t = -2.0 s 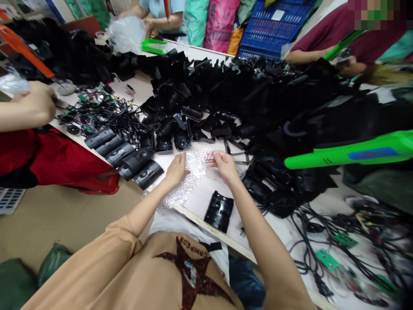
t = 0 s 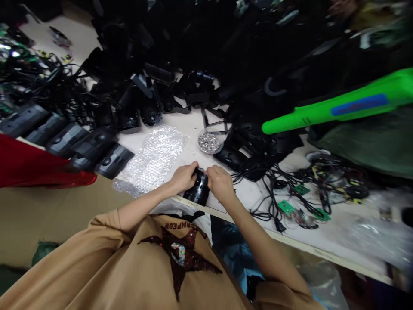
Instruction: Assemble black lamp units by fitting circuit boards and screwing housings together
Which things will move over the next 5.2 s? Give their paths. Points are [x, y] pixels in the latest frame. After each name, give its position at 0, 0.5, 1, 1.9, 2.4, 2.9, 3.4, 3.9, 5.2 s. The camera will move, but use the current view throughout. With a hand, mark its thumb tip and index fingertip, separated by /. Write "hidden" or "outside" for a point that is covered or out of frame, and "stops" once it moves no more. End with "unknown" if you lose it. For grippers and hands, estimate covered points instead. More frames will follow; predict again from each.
green circuit board wired to lamp module and cord: [286, 208] [286, 208] [294, 205] [370, 238] [302, 201] [334, 204] [365, 224] [344, 216] [273, 208]
bundled black power cord: [259, 209] [259, 209] [259, 209] [247, 208] [276, 213] [312, 248] [276, 226] stops
left hand: [194, 176]/[198, 170] [198, 172]/[196, 166] [203, 172]/[199, 162] [260, 187]/[259, 178] [318, 180]/[302, 178] [336, 291]/[324, 278] [291, 206]/[298, 195] [312, 220]/[308, 204] [280, 206]/[289, 193]
right hand: [206, 172]/[204, 176] [261, 186]/[253, 182] [295, 226]/[298, 222] outside [271, 205]/[275, 200] outside/[405, 207] outside [402, 248]/[385, 234] [289, 208]/[282, 202]

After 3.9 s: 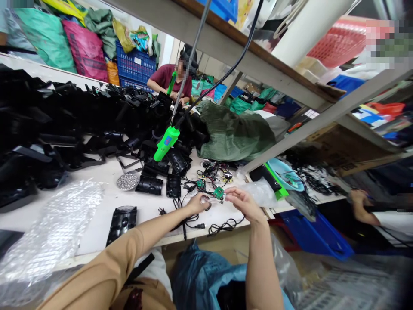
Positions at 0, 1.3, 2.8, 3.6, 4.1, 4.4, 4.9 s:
green circuit board wired to lamp module and cord: [218, 194] [196, 212] [215, 228] [149, 299] [149, 257] [155, 235] [152, 198]
bundled black power cord: [183, 220] [183, 220] [183, 220] [180, 216] [225, 214] stops
left hand: [211, 206]/[208, 197] [194, 208]/[197, 195] [188, 214]/[192, 203] [134, 309]/[161, 282] [143, 251]/[157, 243] [128, 231]/[142, 230] [119, 219]/[122, 218]
right hand: [226, 196]/[225, 193] [200, 206]/[198, 204] [216, 229]/[214, 223] [190, 223]/[185, 219] [202, 217]/[199, 210] [155, 277]/[152, 290] [182, 198]/[183, 194]

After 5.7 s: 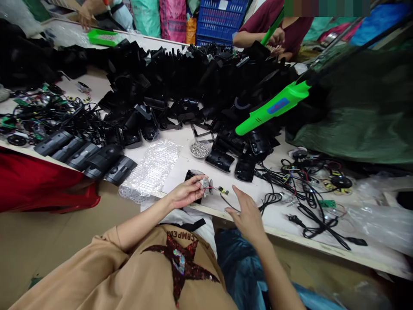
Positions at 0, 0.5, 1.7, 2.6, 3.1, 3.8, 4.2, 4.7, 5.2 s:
green circuit board wired to lamp module and cord: [223, 190] [215, 195] [207, 193] [199, 190] stops
left hand: [204, 184]/[206, 178] [203, 180]/[204, 183] [195, 196]/[193, 188] [188, 183]/[190, 184] stops
right hand: [226, 206]/[231, 188] [206, 196]/[208, 184] [209, 196]/[209, 196] [202, 185]/[201, 186] stops

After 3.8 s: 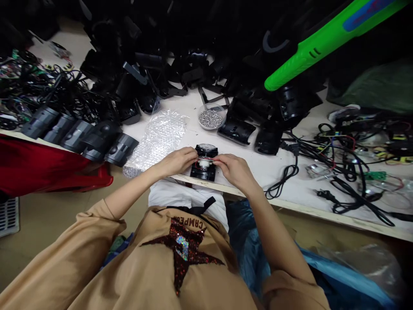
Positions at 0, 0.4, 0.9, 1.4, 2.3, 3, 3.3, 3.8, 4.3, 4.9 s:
green circuit board wired to lamp module and cord: [210, 164] [212, 165] [211, 165] [210, 163] [216, 164] [224, 172] [212, 174] [217, 181] [205, 174] [203, 171]
left hand: [197, 161]/[198, 160] [198, 160]/[198, 160] [197, 160]/[197, 162] [198, 160]/[197, 161] [201, 170]/[205, 166] [204, 169]/[209, 167] [206, 167]/[206, 171] [206, 167]/[207, 170] [200, 168]/[208, 173] [196, 172]/[203, 166]
right hand: [215, 161]/[212, 162] [217, 161]/[213, 162] [217, 162]/[212, 164] [216, 163]/[211, 163] [215, 165]/[212, 162] [221, 172]/[217, 165] [218, 172]/[209, 169] [220, 175]/[211, 178] [212, 173]/[208, 171] [216, 170]/[204, 169]

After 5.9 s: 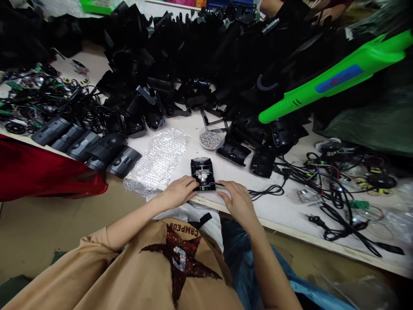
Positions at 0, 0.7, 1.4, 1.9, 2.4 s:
green circuit board wired to lamp module and cord: [204, 186] [207, 182] [208, 181] stops
left hand: [197, 193]/[199, 187] [203, 192]/[209, 186] [204, 190]/[213, 182] [202, 188]/[215, 181] [206, 189]/[215, 179]

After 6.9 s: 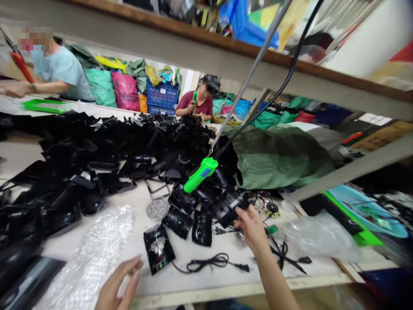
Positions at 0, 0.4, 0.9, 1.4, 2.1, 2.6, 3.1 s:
black lamp housing half, glossy inside: [159, 249] [159, 249] [159, 249] [159, 249] [150, 255] [151, 254] [154, 251]
curved black lamp housing cover: [230, 208] [174, 266] [144, 276] [148, 309] [168, 248] [178, 241] [187, 249]
left hand: [137, 277]/[141, 258] [166, 263]/[175, 247] [148, 285]/[159, 274] [161, 308]/[157, 307] [157, 292]/[147, 231] [156, 290]/[149, 242] [154, 285]/[158, 270]
right hand: [235, 206]/[240, 208] [180, 278]/[182, 253] outside/[162, 272] outside/[155, 288] [160, 265]/[177, 232] [170, 256]/[185, 231] [181, 263]/[195, 237]

